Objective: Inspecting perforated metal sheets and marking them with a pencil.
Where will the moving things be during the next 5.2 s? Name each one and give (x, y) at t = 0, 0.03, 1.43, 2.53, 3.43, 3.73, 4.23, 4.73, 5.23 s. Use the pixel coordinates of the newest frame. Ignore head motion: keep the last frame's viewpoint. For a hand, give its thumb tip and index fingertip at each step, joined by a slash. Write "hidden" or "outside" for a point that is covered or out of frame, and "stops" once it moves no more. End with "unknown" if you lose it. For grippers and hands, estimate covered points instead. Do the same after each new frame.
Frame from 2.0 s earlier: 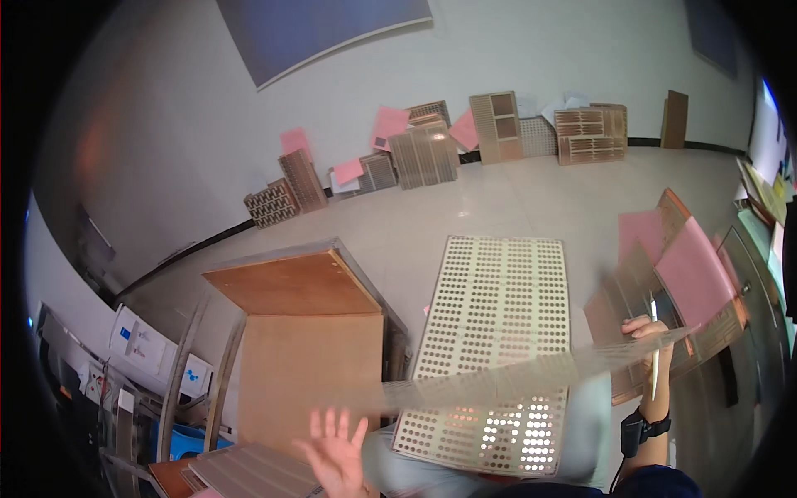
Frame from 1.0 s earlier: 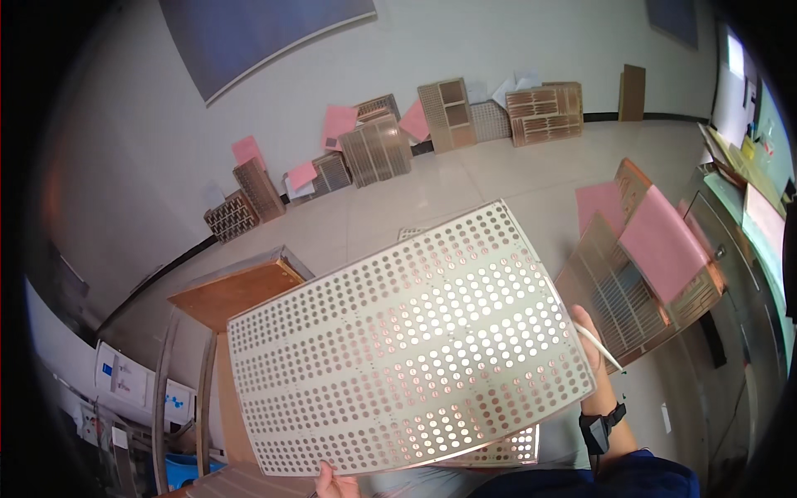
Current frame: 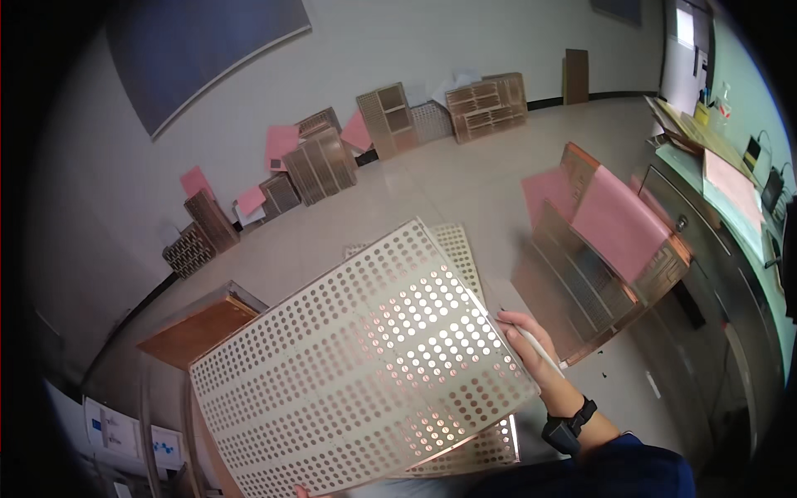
pale green perforated metal sheet: (359, 371) (360, 371) (282, 410) outside outside stops
pale green perforated metal sheet: (458, 259) (458, 259) (458, 259) (458, 259) (430, 347) (418, 347) (429, 327) (420, 281) (437, 310)
white pencil: (536, 345) (537, 345) (543, 318) outside (547, 351) (527, 375) (555, 324) (551, 323) (599, 300)
left hand: (338, 483)/(327, 466) (338, 482)/(328, 465) (341, 472)/(321, 455) outside (353, 454)/(353, 450) (339, 458)/(326, 443) (360, 450)/(325, 423) (395, 442)/(379, 418) (344, 448)/(336, 429)
right hand: (509, 332)/(500, 317) (509, 334)/(499, 318) (530, 316)/(519, 297) outside (528, 339)/(521, 328) (508, 362)/(503, 340) (527, 313)/(516, 304) (523, 297)/(507, 289) (570, 276)/(556, 268)

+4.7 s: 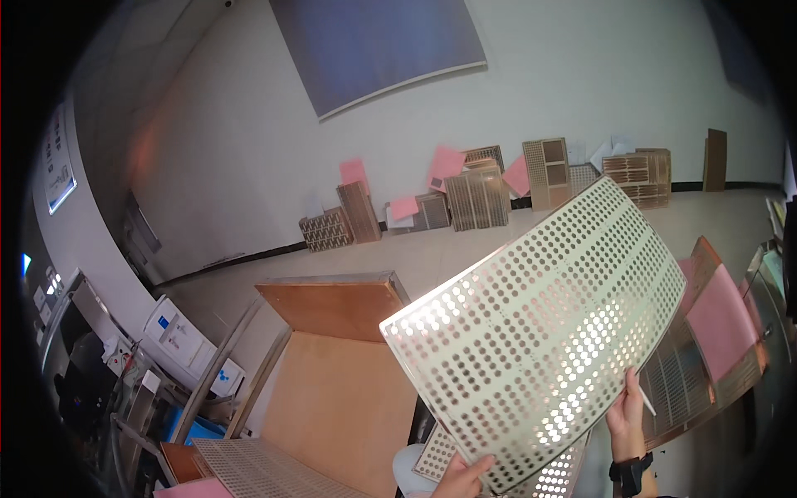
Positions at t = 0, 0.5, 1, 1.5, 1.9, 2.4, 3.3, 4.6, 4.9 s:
pale green perforated metal sheet: (548, 330) (550, 361) (553, 364) (530, 353) (497, 355) (485, 352) (450, 359) stops
white pencil: (645, 398) (687, 391) (685, 399) (666, 405) (684, 395) (638, 417) (618, 388) (614, 392) (609, 404)
left hand: (480, 454)/(475, 429) (434, 443)/(432, 425) (403, 432)/(418, 411) (459, 459)/(468, 430) (415, 454)/(415, 433) (414, 424)/(413, 398) (388, 452)/(395, 429) (380, 451)/(384, 434) (366, 451)/(372, 434)
right hand: (633, 368)/(622, 357) (674, 361)/(665, 351) (670, 366)/(660, 355) (654, 371)/(642, 357) (675, 367)/(662, 348) (614, 393)/(603, 384) (598, 376)/(595, 359) (595, 382)/(592, 367) (586, 391)/(586, 376)

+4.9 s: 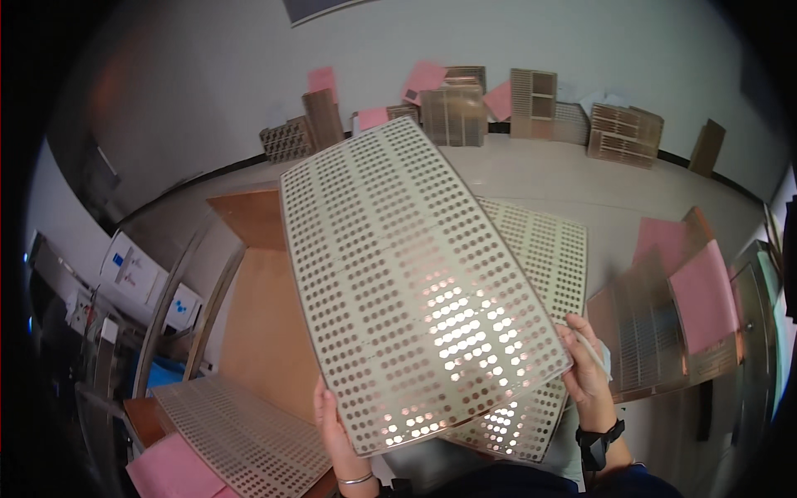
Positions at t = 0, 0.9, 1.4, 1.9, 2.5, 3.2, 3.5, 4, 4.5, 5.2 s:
pale green perforated metal sheet: (411, 286) (389, 292) (361, 288) (496, 301) (527, 331) (523, 325) (546, 370) (514, 342) (439, 288) (407, 284)
white pencil: (590, 352) (545, 361) (509, 374) (666, 325) (678, 370) (669, 381) (670, 354) (679, 345) (605, 347) (602, 337)
left hand: (325, 393)/(330, 371) (330, 417)/(333, 396) (364, 426)/(368, 415) (338, 410)/(332, 388) (310, 400)/(315, 385) (292, 403)/(300, 385) (278, 399)/(257, 382) (307, 370)/(305, 345) (353, 370)/(377, 335) (366, 389)/(387, 372)
right hand: (568, 334)/(567, 317) (524, 355)/(507, 336) (478, 367)/(459, 353) (652, 291)/(646, 276) (662, 348)/(657, 337) (649, 357)/(642, 346) (658, 323)/(657, 322) (674, 316)/(652, 294) (585, 316)/(576, 294) (585, 322)/(580, 302)

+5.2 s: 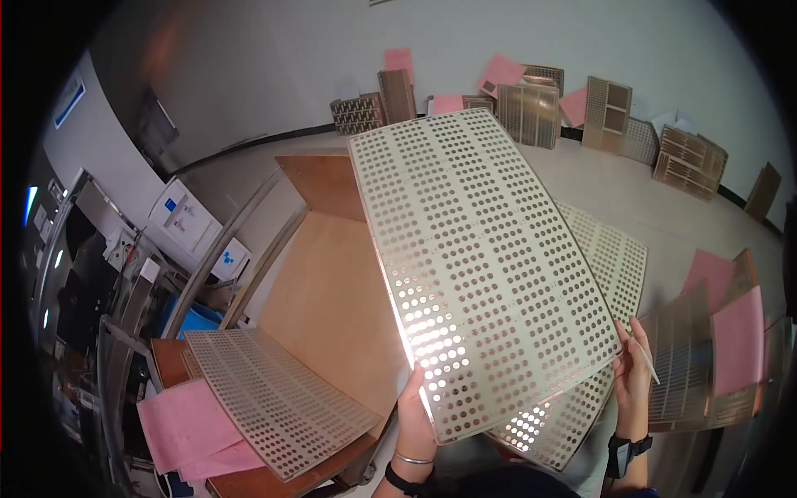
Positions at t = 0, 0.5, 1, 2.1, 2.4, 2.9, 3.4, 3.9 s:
pale green perforated metal sheet: (476, 268) (479, 270) (483, 273) (509, 284) (561, 288) (572, 275) (563, 284) (559, 274)
white pencil: (644, 357) (645, 366) (633, 370) (620, 355) (654, 374) (670, 374) (670, 382) (659, 385)
left hand: (415, 364)/(438, 351) (400, 363)/(418, 348) (364, 365)/(368, 339) (386, 389)/(384, 359) (405, 371)/(442, 354) (496, 384)/(502, 355) (493, 387)/(502, 360) (467, 400)/(479, 378)
right hand: (632, 339)/(631, 318) (631, 346)/(626, 329) (618, 353)/(614, 334) (593, 335)/(583, 316) (638, 344)/(629, 322) (657, 339)/(649, 319) (660, 350)/(655, 330) (652, 356)/(648, 331)

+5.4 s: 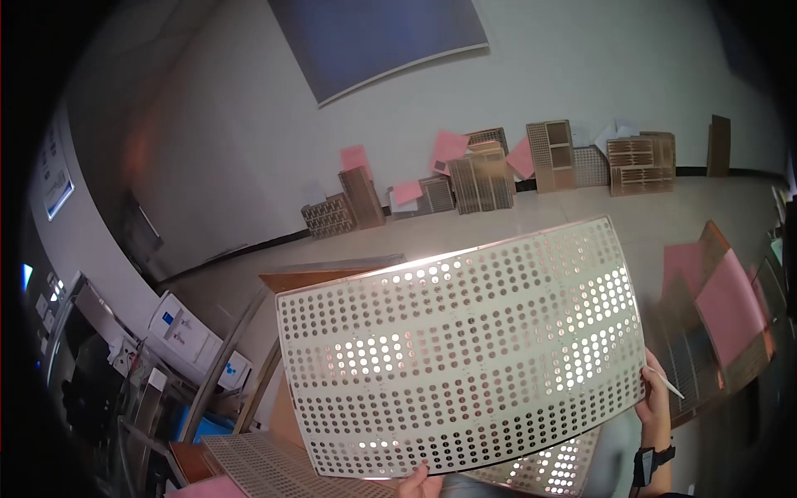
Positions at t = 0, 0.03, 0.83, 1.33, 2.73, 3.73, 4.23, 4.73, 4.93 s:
pale green perforated metal sheet: (463, 355) (463, 355) (470, 358) (477, 360) (483, 368) (427, 344) stops
white pencil: (666, 383) (666, 383) (649, 415) (646, 420) (629, 404) (615, 366) (606, 368) (605, 371) (607, 375)
left hand: (419, 473)/(415, 449) (419, 476)/(414, 449) (393, 434)/(401, 416) (390, 433)/(392, 415) (368, 430)/(380, 415) (397, 441)/(397, 418) (393, 442)/(397, 420) (391, 444)/(394, 423) (391, 447)/(393, 426)
right hand: (644, 369)/(634, 345) (643, 370)/(634, 346) (615, 418)/(603, 405) (611, 425)/(598, 411) (600, 388)/(581, 388) (590, 352)/(580, 337) (585, 358)/(579, 343) (587, 361)/(583, 344) (589, 366)/(585, 351)

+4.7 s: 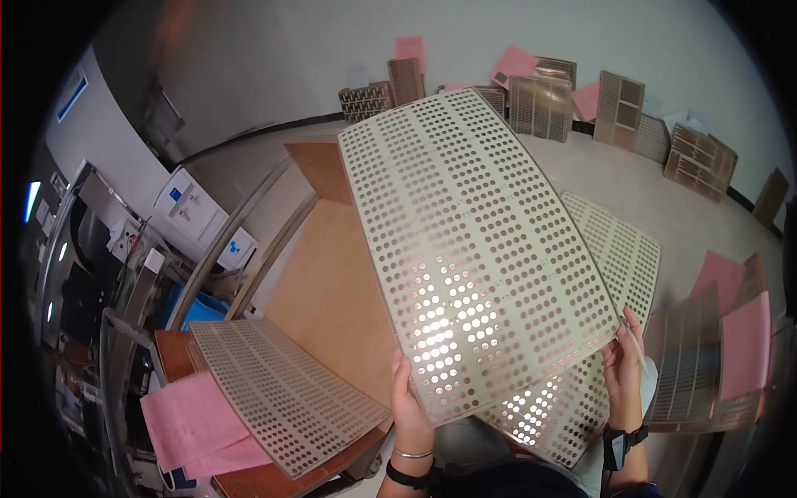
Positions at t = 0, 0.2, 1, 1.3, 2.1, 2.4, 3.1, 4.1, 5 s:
pale green perforated metal sheet: (473, 251) (474, 254) (480, 256) (485, 257) (475, 256) (487, 263) (569, 241) (566, 334) (612, 359)
white pencil: (635, 346) (636, 350) (634, 363) (635, 370) (628, 364) (628, 354) (626, 365) (718, 370) hidden
left hand: (404, 360)/(411, 334) (402, 363)/(408, 338) (387, 364)/(396, 339) (384, 363)/(394, 339) (395, 364)/(390, 338) (409, 380)/(395, 348) (408, 370)/(434, 343) (371, 363)/(379, 354) (447, 343)/(462, 330)
right hand: (623, 328)/(623, 308) (623, 334)/(623, 316) (623, 347)/(621, 328) (623, 348)/(620, 329) (614, 345)/(611, 328) (617, 339)/(606, 328) (620, 339)/(618, 317) (713, 344)/(708, 339) (726, 359)/(722, 346)

